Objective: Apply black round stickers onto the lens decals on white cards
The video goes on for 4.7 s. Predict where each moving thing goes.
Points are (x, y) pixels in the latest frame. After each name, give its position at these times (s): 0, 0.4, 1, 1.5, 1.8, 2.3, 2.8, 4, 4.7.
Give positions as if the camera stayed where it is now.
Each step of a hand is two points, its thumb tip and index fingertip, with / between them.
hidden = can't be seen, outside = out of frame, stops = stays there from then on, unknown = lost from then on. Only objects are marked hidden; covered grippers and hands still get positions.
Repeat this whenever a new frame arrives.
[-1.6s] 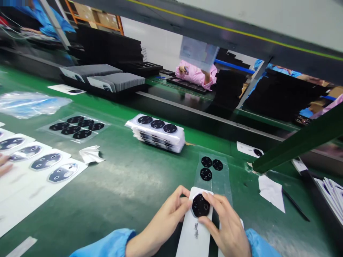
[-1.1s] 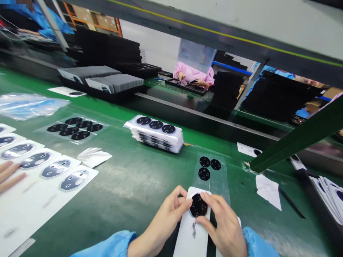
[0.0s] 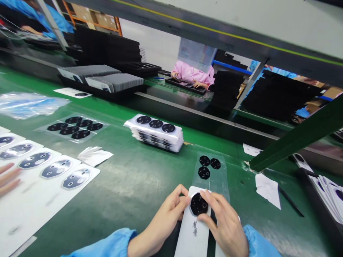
white phone back card: (195, 227) (195, 228) (194, 230) (192, 231) (190, 228) (191, 230) (191, 235) (200, 217) (219, 138)
black round sticker: (199, 204) (199, 205) (197, 206) (196, 207) (194, 205) (196, 204) (195, 208) (187, 193) (218, 132)
left hand: (195, 194)/(188, 202) (194, 194)/(188, 202) (199, 198)/(190, 201) (197, 198)/(189, 203) (196, 195)/(188, 199) (203, 212)/(195, 199) (205, 213)/(195, 201) (183, 173)/(183, 179) (205, 215)/(209, 211)
right hand: (201, 216)/(203, 192) (201, 216)/(202, 193) (199, 217)/(200, 193) (196, 223)/(203, 191) (212, 196)/(210, 191) (208, 199)/(208, 207) (207, 202)/(207, 212) (215, 209)/(215, 208) (223, 139)/(224, 139)

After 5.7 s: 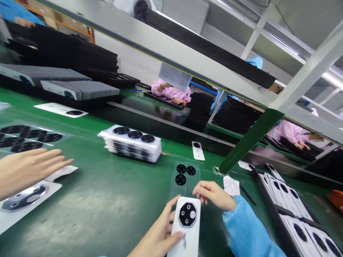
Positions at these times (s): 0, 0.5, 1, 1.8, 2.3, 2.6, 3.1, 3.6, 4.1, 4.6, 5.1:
white phone back card: (185, 234) (167, 227) stops
black round sticker: (181, 180) (179, 180) (181, 180) (182, 181) (183, 179) (189, 179) (202, 179) (198, 182) stops
left hand: (184, 231)/(180, 197) (169, 221)/(168, 194) (169, 220)/(167, 195) (169, 220)/(168, 194) (169, 222)/(168, 195) (169, 220)/(168, 194) (170, 218)/(169, 194) (171, 216)/(170, 193) (170, 218)/(168, 194) stops
right hand: (193, 187)/(194, 194) (180, 184)/(182, 175) (180, 185)/(182, 175) (183, 187)/(180, 177) (184, 185)/(183, 175) (189, 184)/(190, 175) (203, 183)/(203, 175) (198, 187)/(199, 180) stops

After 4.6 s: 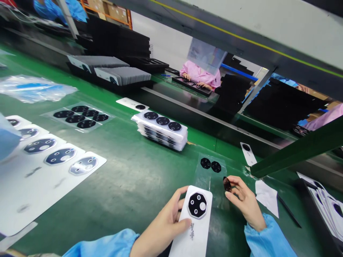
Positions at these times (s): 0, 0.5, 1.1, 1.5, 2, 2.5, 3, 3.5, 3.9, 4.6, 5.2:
white phone back card: (192, 227) (192, 228) (192, 228) (191, 229) (196, 230) (196, 231) stops
black round sticker: (227, 185) (227, 185) (228, 186) (221, 200) (202, 209) stops
left hand: (196, 220)/(194, 189) (196, 222)/(195, 190) (197, 225)/(197, 189) (198, 222)/(198, 190) (198, 217)/(197, 194) (198, 217)/(197, 194) (199, 218)/(197, 193) (201, 219)/(199, 194) (199, 217)/(197, 193) (199, 218)/(197, 196) (197, 215)/(196, 198)
right hand: (226, 190)/(227, 180) (226, 191)/(227, 180) (228, 192)/(229, 180) (223, 210)/(221, 192) (209, 221)/(204, 200) (208, 220)/(203, 201) (208, 220)/(202, 200) (208, 220)/(202, 200) (209, 220)/(204, 201) (208, 220)/(203, 201) (206, 221)/(201, 202)

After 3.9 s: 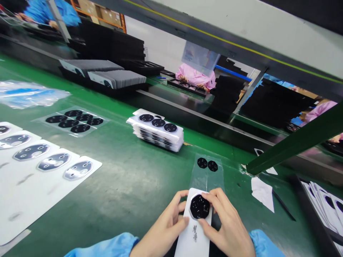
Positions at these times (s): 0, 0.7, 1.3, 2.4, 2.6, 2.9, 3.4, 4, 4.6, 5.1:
white phone back card: (195, 228) (195, 229) (194, 231) (184, 234) (184, 233) (183, 230) (183, 228) (184, 228) (183, 230) (186, 231)
black round sticker: (199, 206) (199, 207) (198, 208) (192, 211) (190, 210) (188, 207) (188, 205) (190, 205) (189, 206) (195, 208)
left hand: (196, 215)/(194, 192) (196, 215)/(194, 195) (194, 213)/(193, 197) (187, 202)/(188, 203) (186, 200)/(187, 203) (184, 198)/(185, 200) (183, 199)/(184, 196) (189, 200)/(186, 197) (195, 210)/(189, 197) (193, 206)/(194, 203)
right hand: (206, 217)/(200, 199) (205, 218)/(199, 200) (203, 219)/(198, 201) (193, 215)/(192, 198) (192, 219)/(192, 200) (200, 221)/(195, 204) (205, 222)/(197, 204) (203, 206)/(196, 207) (202, 205)/(200, 213) (199, 207)/(193, 201)

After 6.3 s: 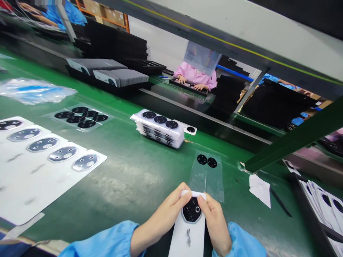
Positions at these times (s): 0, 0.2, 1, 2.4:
white phone back card: (188, 231) (191, 228) (194, 225) (186, 227)
black round sticker: (192, 209) (195, 205) (198, 202) (192, 206)
left hand: (193, 191)/(188, 202) (193, 189)/(189, 201) (199, 199)/(193, 202) (198, 194)/(186, 202)
right hand: (198, 195)/(191, 203) (203, 193)/(194, 198) (206, 191)/(201, 202) (200, 196)/(202, 207)

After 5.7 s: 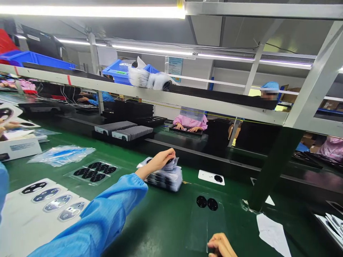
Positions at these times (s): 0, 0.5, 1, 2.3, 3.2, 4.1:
clear strip with three black stickers: (169, 163) (151, 152) (174, 212) (226, 222) (227, 221) (204, 220)
left hand: (177, 158)/(178, 156) (157, 138)/(159, 137) (188, 176)/(185, 182) (210, 238)/(212, 230) (208, 235)/(208, 229) (211, 222)/(210, 230)

